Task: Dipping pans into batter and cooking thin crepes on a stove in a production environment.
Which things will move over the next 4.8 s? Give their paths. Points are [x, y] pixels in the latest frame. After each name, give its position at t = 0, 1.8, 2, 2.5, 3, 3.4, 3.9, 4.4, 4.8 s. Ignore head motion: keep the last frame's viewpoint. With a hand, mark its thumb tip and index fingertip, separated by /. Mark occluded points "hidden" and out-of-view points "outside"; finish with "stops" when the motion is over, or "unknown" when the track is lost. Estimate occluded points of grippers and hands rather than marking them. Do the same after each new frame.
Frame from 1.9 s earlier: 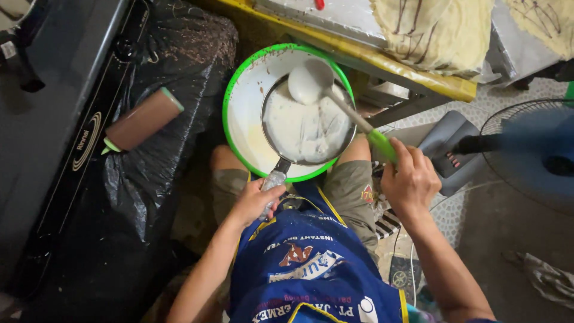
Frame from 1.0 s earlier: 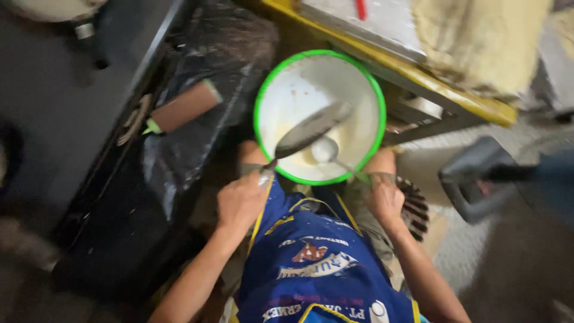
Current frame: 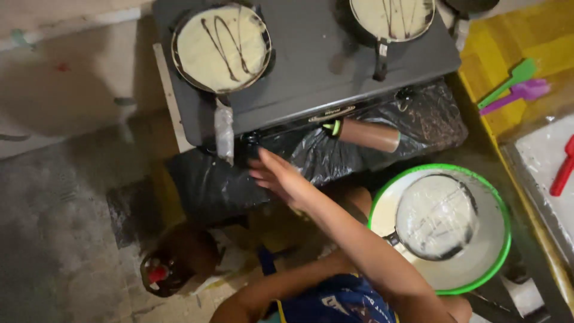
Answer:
frying pan with gray wrapped handle: [436, 217] hidden hidden [233, 55] stops
frying pan with gray wrapped handle: [221, 48] outside outside [354, 103] [311, 139] [446, 252] [446, 233] [308, 98] [395, 186]
ladle with green handle: hidden [422, 284] [422, 284] [422, 284] [422, 284] [422, 284] [422, 284] [422, 284] [406, 266]
chocolate sauce squeeze bottle: [366, 135] [366, 135] [366, 135] [388, 146] [412, 159] [491, 260] [495, 291] [378, 152] [353, 131]
left hand: [380, 241]/[374, 237] [297, 174]/[287, 165] [353, 217]/[345, 208] [383, 231]/[382, 214] [297, 219]/[293, 228] [390, 279]/[375, 284] [387, 267]/[376, 273] [311, 219]/[309, 227] [348, 245]/[340, 252]
right hand: [262, 151]/[259, 152] outside outside [349, 225]/[351, 225] [399, 170]/[418, 148] [475, 272]/[505, 265] [480, 301]/[511, 309] [350, 160]/[348, 146] [406, 293]/[417, 294]

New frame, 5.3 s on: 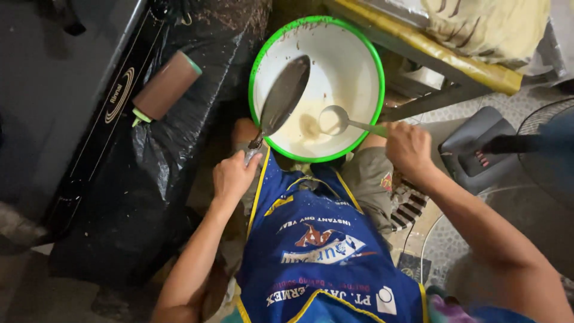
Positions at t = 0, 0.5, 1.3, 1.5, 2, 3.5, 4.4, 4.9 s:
frying pan with gray wrapped handle: [284, 95] [294, 91] [279, 69] [285, 46] [326, 105] [319, 102] outside outside
ladle with green handle: [356, 125] [350, 106] [335, 72] [340, 91] [347, 94] [337, 144] stops
left hand: [259, 157]/[242, 167] [270, 141]/[270, 152] [283, 144]/[287, 155] [293, 128]/[296, 141] [303, 148]/[293, 163] [263, 153]/[259, 151] [140, 51]/[164, 83] outside/[101, 21]
right hand: [393, 140]/[394, 132] [403, 139]/[405, 119] [389, 125]/[391, 99] [396, 142]/[396, 119] [387, 142]/[393, 125] [354, 169]/[358, 155] outside [366, 67]/[345, 62]

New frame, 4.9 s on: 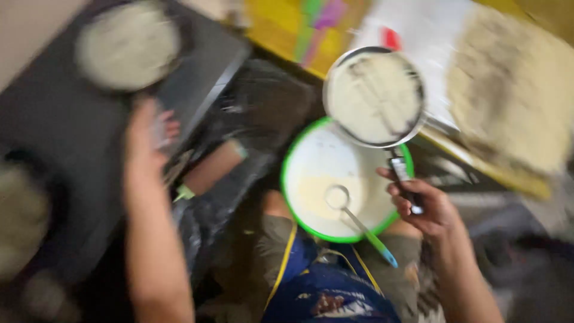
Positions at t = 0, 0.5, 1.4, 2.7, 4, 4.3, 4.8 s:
green frying pan with black handle: [375, 97] [516, 104] [520, 83] [529, 44] [437, 11] [443, 154] [459, 257]
red silicone spatula: [391, 39] [391, 39] [391, 39] [391, 39] hidden [498, 204] [473, 303]
left hand: [149, 100]/[170, 113] [265, 227]/[248, 229] [365, 234]/[348, 223] [489, 89]/[485, 75] [403, 85]/[399, 98] [390, 207]/[381, 220] [405, 276]/[393, 285]
right hand: [403, 186]/[381, 174] [499, 186]/[528, 167] [503, 150]/[526, 129] [520, 89]/[527, 88] [388, 85]/[391, 74] [477, 227]/[482, 218] [449, 317]/[454, 311]

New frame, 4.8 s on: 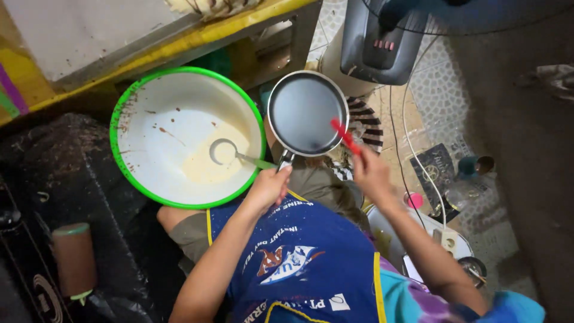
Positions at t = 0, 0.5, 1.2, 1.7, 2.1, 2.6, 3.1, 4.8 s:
green frying pan with black handle: [308, 113] [318, 121] [338, 127] [351, 121] [350, 129] [336, 127] [115, 179] [194, 170]
chocolate sauce squeeze bottle: [74, 262] [74, 262] [74, 262] [74, 262] [74, 262] [74, 262] [74, 262] [225, 190]
red silicone spatula: [345, 136] [364, 118] [389, 115] [400, 118] [388, 99] [368, 116] [103, 35] hidden
left hand: [290, 168]/[288, 183] [296, 169]/[295, 183] [307, 173]/[305, 187] [311, 171]/[310, 188] [304, 182]/[300, 199] [284, 192]/[278, 214] [184, 249]/[198, 249] [224, 230]/[237, 240]
right hand: [354, 157]/[354, 148] [362, 136]/[363, 129] [390, 130]/[391, 126] [394, 133]/[386, 137] [391, 120]/[391, 126] [378, 132]/[383, 129] [166, 56]/[129, 32] [236, 199]/[233, 165]

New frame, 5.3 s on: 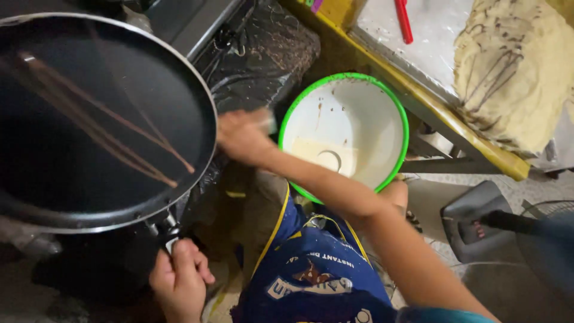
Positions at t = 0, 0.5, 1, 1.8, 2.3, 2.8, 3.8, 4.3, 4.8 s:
green frying pan with black handle: [94, 122] [280, 127] [318, 126] [315, 120] [322, 111] [343, 149] [358, 141] [348, 127] [352, 114]
ladle with green handle: [334, 165] [342, 186] [372, 176] [384, 148] [389, 143] [382, 153] [393, 160] [401, 167] [431, 161]
chocolate sauce squeeze bottle: [254, 124] [195, 119] stops
left hand: [183, 242]/[199, 252] [264, 200]/[265, 210] [284, 178]/[270, 184] [290, 162]/[289, 175] [305, 179]/[308, 192] [312, 174]/[308, 187] [314, 192]/[309, 205] [305, 179]/[301, 194] [297, 178]/[293, 194]
right hand: [248, 128]/[248, 119] [354, 211]/[357, 197] [400, 203]/[402, 196] [424, 198]/[426, 175] [428, 200]/[432, 177] [409, 200]/[416, 182] [431, 217]/[437, 197] [436, 228]/[442, 207] [458, 229]/[469, 212]

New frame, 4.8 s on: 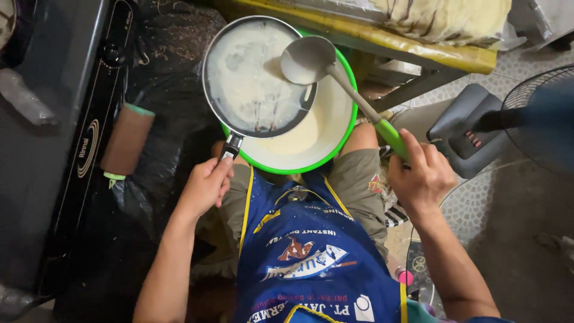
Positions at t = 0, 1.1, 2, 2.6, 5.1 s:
green frying pan with black handle: [258, 76] [244, 96] [261, 96] [298, 120] hidden
ladle with green handle: [350, 92] [323, 142] [336, 112] [329, 150] [326, 140]
left hand: [230, 160]/[233, 176] [223, 162]/[214, 174] [243, 161]/[247, 175] [250, 172]/[236, 182] unknown
right hand: [403, 152]/[401, 131] [351, 165]/[345, 153] [381, 165]/[377, 143] [350, 173]/[347, 158] outside

